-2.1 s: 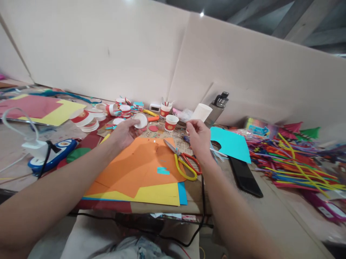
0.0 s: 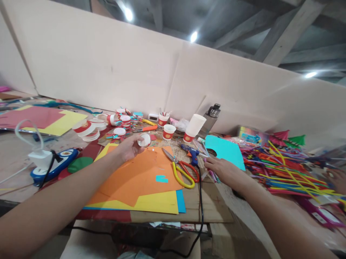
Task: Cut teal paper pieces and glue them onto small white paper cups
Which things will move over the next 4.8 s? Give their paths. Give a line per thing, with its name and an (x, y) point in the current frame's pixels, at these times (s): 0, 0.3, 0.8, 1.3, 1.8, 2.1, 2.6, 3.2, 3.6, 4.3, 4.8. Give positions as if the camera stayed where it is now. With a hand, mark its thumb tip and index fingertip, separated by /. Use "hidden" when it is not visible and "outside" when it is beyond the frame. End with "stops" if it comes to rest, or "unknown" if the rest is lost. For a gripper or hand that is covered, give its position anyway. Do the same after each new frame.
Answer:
small white paper cup base: (144, 140) (144, 139) (146, 139) (150, 143) (151, 143) stops
white pen with red ends: hidden hidden (197, 133) (179, 155) stops
left hand: (144, 140)/(146, 136) (144, 139)/(146, 136) (146, 139)/(148, 135) (152, 143)/(153, 139) (152, 143)/(153, 139) (153, 143)/(154, 140) stops
right hand: (212, 168)/(205, 170) (217, 159)/(209, 157) (180, 133)/(180, 135) (167, 146)/(166, 146) (164, 149)/(163, 149) (163, 150)/(163, 150) (163, 150)/(163, 150) (163, 150)/(163, 150) stops

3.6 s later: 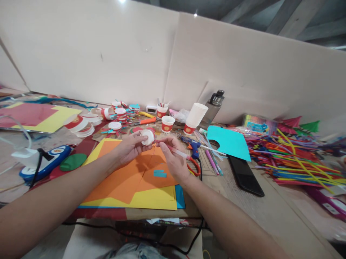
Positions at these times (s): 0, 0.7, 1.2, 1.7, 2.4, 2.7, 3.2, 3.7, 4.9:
small white paper cup base: (148, 137) (148, 138) (148, 138) (145, 137) (148, 141) (148, 141) (148, 142) (149, 143) (148, 145)
white pen with red ends: (175, 150) (175, 151) (176, 150) (177, 150) (175, 151) (174, 151) (174, 151) (174, 152) (171, 157)
left hand: (149, 137)/(150, 133) (150, 138)/(150, 134) (150, 138)/(150, 134) (149, 137)/(147, 131) (148, 145)/(154, 138) (147, 145)/(155, 139) (147, 146)/(155, 140) stops
right hand: (160, 143)/(160, 142) (161, 142)/(161, 142) (161, 142)/(161, 142) (163, 141)/(162, 142) (160, 143)/(160, 143) (160, 144)/(159, 143) (160, 144)/(159, 144) (159, 145)/(159, 146) (156, 149)/(156, 147)

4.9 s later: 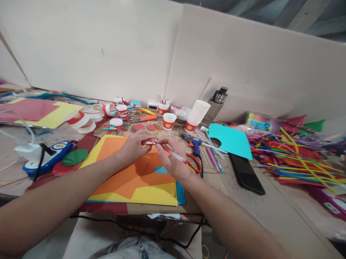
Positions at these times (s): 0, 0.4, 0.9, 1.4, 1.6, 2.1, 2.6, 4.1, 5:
small white paper cup base: (150, 142) (150, 142) (150, 140) (149, 139) (149, 139) (151, 141) (155, 141) (158, 139) (150, 131)
white pen with red ends: (173, 153) (174, 154) (185, 149) (206, 149) (207, 152) (211, 164) stops
left hand: (149, 143)/(156, 139) (148, 144)/(156, 140) (151, 142)/(154, 140) (153, 140)/(153, 137) (153, 140)/(153, 138) (156, 141)/(156, 140) (151, 131)/(159, 133) (149, 140)/(147, 146) (150, 130)/(153, 128)
right hand: (158, 145)/(157, 144) (158, 147)/(157, 146) (167, 139)/(165, 139) (210, 155)/(205, 151) (209, 152)/(203, 147) (149, 150)/(150, 138) (153, 148)/(155, 133) (157, 146)/(161, 133) (172, 140)/(173, 140)

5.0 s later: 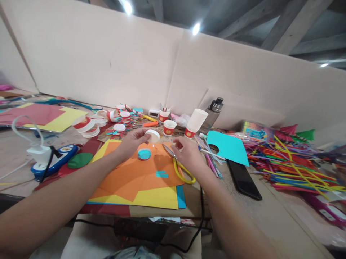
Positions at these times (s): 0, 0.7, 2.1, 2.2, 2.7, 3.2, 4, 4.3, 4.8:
small white paper cup base: (152, 136) (145, 135) stops
scissors with yellow and red handles: (178, 163) (177, 156) (171, 161) stops
left hand: (153, 135)/(154, 134) (147, 130)/(149, 128) (147, 137)/(155, 129) (147, 137)/(155, 129) stops
right hand: (172, 146)/(173, 145) (177, 157)/(175, 150) (165, 161)/(164, 166) (165, 161)/(164, 166) (165, 162)/(164, 166) (165, 162)/(163, 168) (166, 161)/(171, 171) stops

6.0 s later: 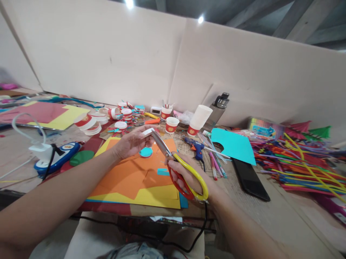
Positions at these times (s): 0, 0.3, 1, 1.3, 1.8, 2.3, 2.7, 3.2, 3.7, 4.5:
left hand: (146, 136)/(157, 128) (146, 137)/(157, 128) (146, 136)/(156, 128) (145, 136)/(156, 128) (146, 136)/(157, 128) (146, 137)/(157, 128) (146, 137)/(158, 128) (144, 127)/(151, 126) (146, 123)/(152, 136) (151, 128)/(152, 134)
right hand: (168, 161)/(174, 171) (168, 160)/(172, 170) (168, 161)/(173, 171) (169, 162)/(170, 171) (169, 160)/(171, 170) (169, 161)/(173, 171) (168, 162)/(172, 170) (166, 163)/(170, 168) (175, 158)/(173, 153) (172, 159)/(169, 157)

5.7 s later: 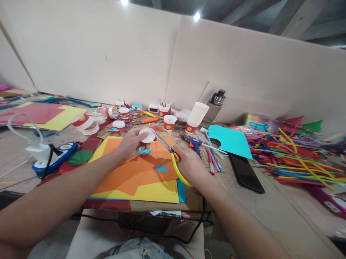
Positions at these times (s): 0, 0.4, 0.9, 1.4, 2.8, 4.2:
right hand: (174, 157)/(169, 153) (175, 158)/(170, 152) (173, 155)/(169, 149) (175, 156)/(172, 146) stops

